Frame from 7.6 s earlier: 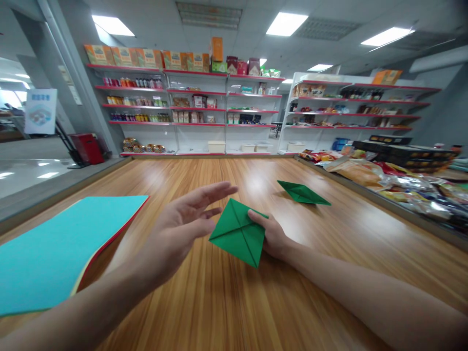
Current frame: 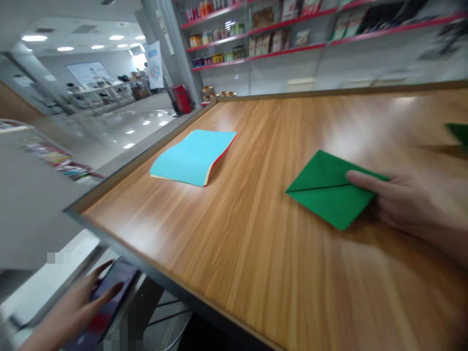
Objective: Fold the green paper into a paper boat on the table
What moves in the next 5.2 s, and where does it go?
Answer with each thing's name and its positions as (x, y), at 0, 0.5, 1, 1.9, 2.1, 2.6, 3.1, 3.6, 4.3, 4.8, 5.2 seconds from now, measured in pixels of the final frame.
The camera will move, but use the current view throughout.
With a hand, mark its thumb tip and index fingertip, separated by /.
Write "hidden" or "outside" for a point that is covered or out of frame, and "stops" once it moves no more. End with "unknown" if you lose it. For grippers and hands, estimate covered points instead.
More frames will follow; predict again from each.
green folded paper: (333, 188) (343, 196) (354, 189) (360, 165) (349, 176) (354, 185) (344, 181) (359, 194) (366, 182) (375, 175) (359, 204)
right hand: (343, 172)/(335, 182) (372, 178)/(352, 191) (378, 178)/(397, 202) (392, 157)/(390, 185) (374, 171)/(372, 196) (375, 179)/(381, 201) (370, 172)/(363, 189) (372, 187)/(355, 188) (377, 175)/(358, 174) (388, 169)/(364, 164) (371, 201)/(361, 206)

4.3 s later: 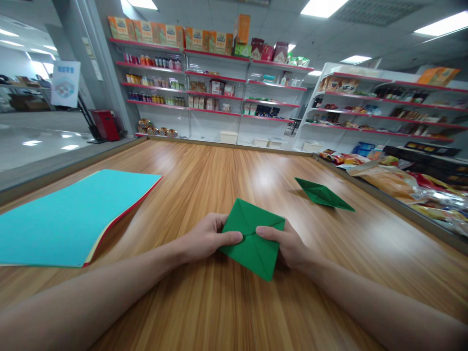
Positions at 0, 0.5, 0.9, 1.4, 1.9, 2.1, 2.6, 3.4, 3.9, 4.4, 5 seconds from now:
green folded paper: (252, 237) (256, 230) (248, 264) (247, 263) (245, 261) (248, 263) (242, 264) (240, 261) (235, 264) (238, 264) (238, 277)
left hand: (245, 237)/(246, 241) (240, 233)/(228, 260) (244, 236)/(231, 256) (245, 233)/(233, 257) (241, 229)/(237, 253) (240, 229)/(233, 252) (239, 228)/(226, 250) (243, 240)/(234, 250) (242, 241)/(236, 250) (243, 242)/(231, 251) (244, 253)/(224, 259)
right hand: (258, 230)/(250, 226) (263, 224)/(253, 217) (255, 259)/(252, 261) (254, 247)/(264, 259) (256, 231)/(256, 252) (257, 227)/(261, 249) (262, 225)/(276, 244) (258, 230)/(271, 248) (258, 227)/(266, 255) (256, 238)/(254, 261) (257, 245)/(271, 277)

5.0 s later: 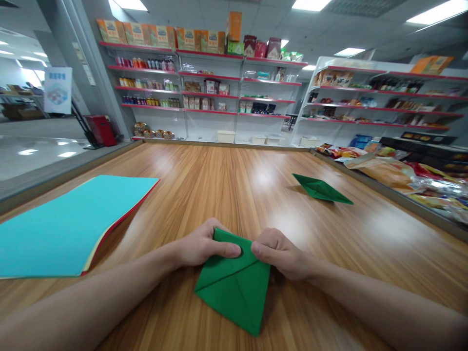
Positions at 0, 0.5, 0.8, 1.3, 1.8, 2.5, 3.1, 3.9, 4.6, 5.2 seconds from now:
green folded paper: (235, 278) (238, 225) (245, 222) (247, 235) (240, 221) (238, 215) (236, 209) (232, 218) (234, 223) (238, 227)
left hand: (240, 253)/(222, 260) (225, 202)/(233, 214) (233, 216)/(238, 223) (243, 239)/(247, 243) (240, 226)/(236, 237) (235, 218)/(238, 225) (232, 215)/(234, 209) (225, 208)/(232, 204) (219, 209)/(231, 208) (234, 221)/(239, 217)
right hand: (253, 245)/(269, 276) (268, 223)/(246, 229) (255, 216)/(253, 226) (250, 234)/(243, 224) (246, 236)/(246, 240) (247, 226)/(250, 238) (250, 219)/(253, 229) (256, 223)/(246, 218) (255, 225)/(240, 217) (248, 233)/(237, 228)

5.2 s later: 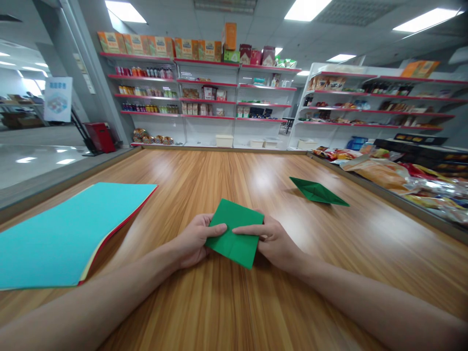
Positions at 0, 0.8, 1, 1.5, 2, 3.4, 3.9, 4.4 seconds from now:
green folded paper: (235, 232) (240, 232) (242, 217) (233, 218) (240, 216) (230, 239) (230, 250) (242, 257)
left hand: (231, 226)/(237, 222) (236, 231)/(237, 232) (233, 223)/(232, 221) (215, 203)/(228, 211) (235, 227)/(237, 229) (245, 265)/(234, 259) (237, 260)/(223, 263) (237, 258)/(235, 255)
right hand: (246, 237)/(234, 233) (248, 224)/(246, 225) (254, 217)/(255, 227) (257, 226)/(240, 224) (251, 227)/(248, 215) (238, 269)/(237, 266) (240, 271)/(233, 265) (237, 299)/(237, 267)

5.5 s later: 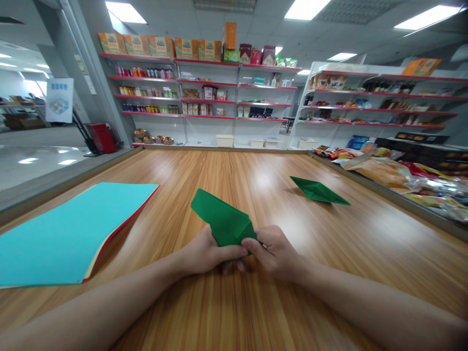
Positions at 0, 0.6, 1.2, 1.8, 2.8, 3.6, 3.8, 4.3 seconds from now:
green folded paper: (225, 221) (235, 211) (237, 221) (243, 234) (237, 233) (232, 237) stops
left hand: (249, 251)/(246, 254) (242, 231)/(238, 221) (233, 230)/(239, 208) (225, 228)/(241, 208) (229, 220)/(228, 197) (226, 225)/(234, 208) stops
right hand: (245, 244)/(247, 258) (246, 238)/(258, 253) (249, 228)/(245, 213) (252, 226)/(239, 215) (251, 241)/(236, 231) (247, 258)/(244, 257) (245, 262)/(247, 261) (237, 281)/(242, 263)

